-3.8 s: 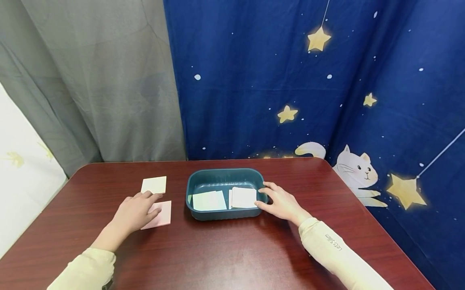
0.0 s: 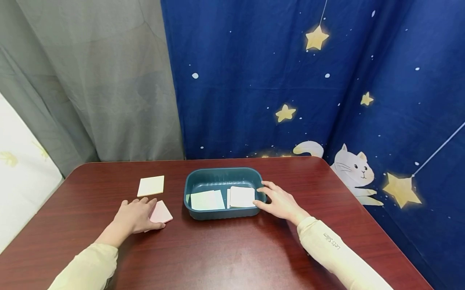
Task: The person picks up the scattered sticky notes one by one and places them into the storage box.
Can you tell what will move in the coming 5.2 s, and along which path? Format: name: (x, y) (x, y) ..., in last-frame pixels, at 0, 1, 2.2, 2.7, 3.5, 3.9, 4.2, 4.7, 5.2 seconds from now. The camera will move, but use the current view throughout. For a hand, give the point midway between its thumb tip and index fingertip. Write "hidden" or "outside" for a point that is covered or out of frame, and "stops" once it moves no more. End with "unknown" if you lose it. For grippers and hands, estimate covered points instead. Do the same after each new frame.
pink sticky note pad: (155, 214) (166, 203) (192, 189) (196, 188) (200, 192) (203, 193) (207, 192) stops
left hand: (155, 214) (167, 202) (194, 189) (198, 188) (202, 192) (204, 193) (208, 192) (209, 194) (207, 197)

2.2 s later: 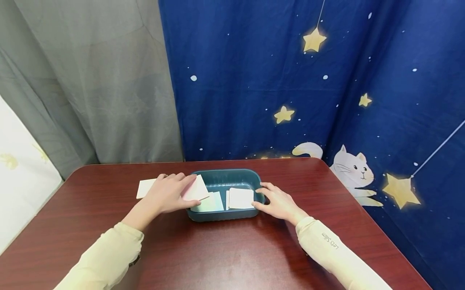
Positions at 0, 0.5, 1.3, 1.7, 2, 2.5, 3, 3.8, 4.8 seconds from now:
pink sticky note pad: (191, 191) (195, 190) (199, 194) (202, 194) (206, 194) (207, 195) (206, 197) (204, 199) (204, 201)
left hand: (193, 190) (197, 190) (201, 194) (203, 195) (207, 194) (208, 196) (206, 199) stops

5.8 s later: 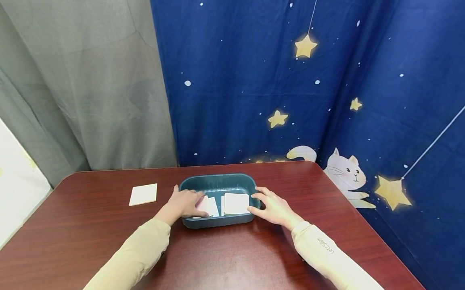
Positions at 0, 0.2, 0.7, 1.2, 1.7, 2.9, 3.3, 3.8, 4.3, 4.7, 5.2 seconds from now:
left hand: (202, 205) (201, 198) (181, 187) (165, 184) (143, 186) (141, 193) (143, 194) (145, 196) (145, 197) (143, 203) (143, 199)

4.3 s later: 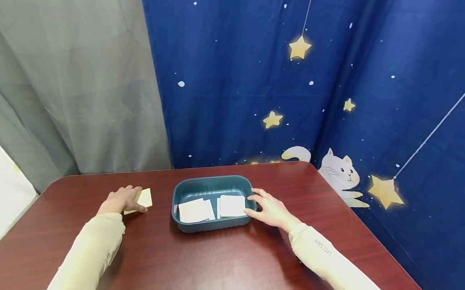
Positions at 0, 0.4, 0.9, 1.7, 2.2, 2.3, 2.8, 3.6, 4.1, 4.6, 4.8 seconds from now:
yellow sticky note pad: (138, 201) (138, 204) (138, 202) (139, 202) (139, 201) (140, 199) (148, 188) (180, 182) (191, 185) (198, 192) (200, 197)
left hand: (138, 201) (136, 207) (137, 203) (138, 205) (138, 201) (139, 199) (149, 186) (182, 180) (192, 184) (199, 191) (201, 196)

